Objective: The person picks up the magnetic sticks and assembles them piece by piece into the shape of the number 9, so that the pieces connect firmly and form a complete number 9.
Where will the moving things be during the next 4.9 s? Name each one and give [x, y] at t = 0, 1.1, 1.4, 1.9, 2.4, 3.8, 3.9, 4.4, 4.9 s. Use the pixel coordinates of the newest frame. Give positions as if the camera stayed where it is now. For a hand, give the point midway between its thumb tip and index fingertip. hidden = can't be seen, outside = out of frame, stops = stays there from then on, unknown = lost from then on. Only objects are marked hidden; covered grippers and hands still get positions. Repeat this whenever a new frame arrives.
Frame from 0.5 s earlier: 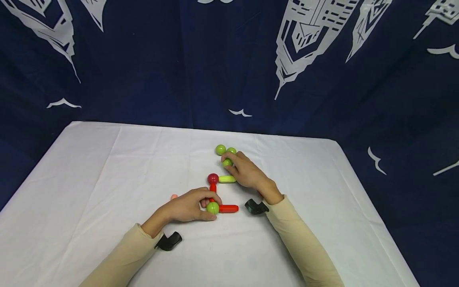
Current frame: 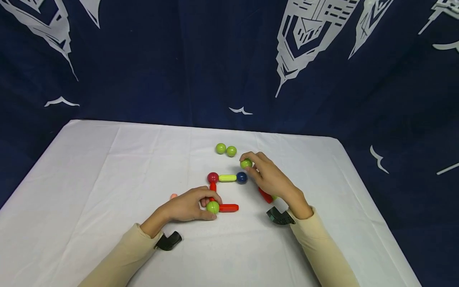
green magnetic ball: [246, 164] [247, 202] [246, 204] stops
lime yellow magnetic stick: [275, 197] [275, 197] [275, 197] [275, 197] hidden [270, 185] [268, 181] [248, 185] [244, 188]
right hand: [248, 166] [251, 204] [250, 205] [249, 206] [257, 198] [273, 181] [270, 178] [252, 181] [249, 184]

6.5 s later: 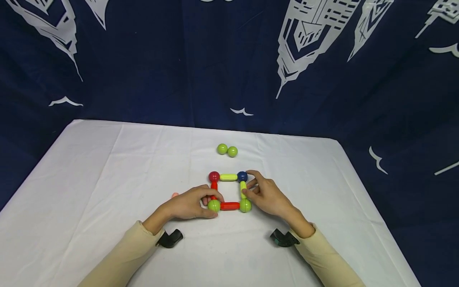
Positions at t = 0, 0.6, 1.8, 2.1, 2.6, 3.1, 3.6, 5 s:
red magnetic stick: [266, 195] [266, 195] [267, 198] [268, 199] [267, 201] [258, 218] [250, 223] [250, 222]
left hand: [224, 211] [225, 211] [225, 202] [225, 202] [226, 202] [225, 202] [225, 202] [222, 184]
right hand: [249, 182] [261, 182] [269, 198] [270, 199] [269, 202] [261, 211] [254, 209] [252, 208]

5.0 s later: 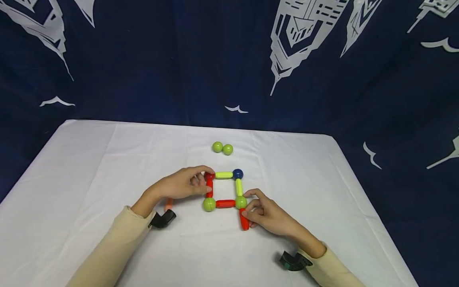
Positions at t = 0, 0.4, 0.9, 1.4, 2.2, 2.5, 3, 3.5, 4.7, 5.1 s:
green magnetic ball: [217, 147] [217, 147] [218, 146] [215, 150] [222, 186] [228, 232] [237, 241] [240, 238] stops
left hand: [217, 183] [221, 149] [223, 147] [222, 150] [229, 187] [237, 231] [251, 238] [253, 237] [252, 235] [229, 217]

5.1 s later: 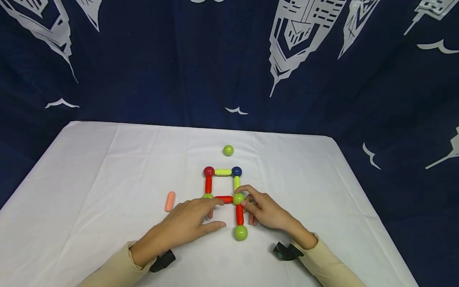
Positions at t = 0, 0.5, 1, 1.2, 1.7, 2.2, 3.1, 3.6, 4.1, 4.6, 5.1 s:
green magnetic ball: [239, 199] [239, 198] [240, 190] stops
red magnetic stick: [240, 215] [240, 213] [241, 205] stops
green magnetic ball: [240, 233] [240, 231] [241, 221] stops
pink magnetic stick: [170, 201] [170, 199] [169, 197] [171, 199] [202, 212] [221, 216] [225, 221] stops
green magnetic ball: [228, 151] [228, 151] [228, 151] [228, 151] [228, 151] [228, 151] [228, 151] [228, 151] [228, 151] [229, 150] [219, 148]
left hand: [229, 216] [178, 197] [175, 197] [176, 201] [205, 214] [225, 218] [229, 224] [226, 219] [225, 163] [233, 148] [227, 148]
right hand: [242, 200] [242, 198] [243, 190] [244, 190] [243, 190] [242, 191] [242, 218] stops

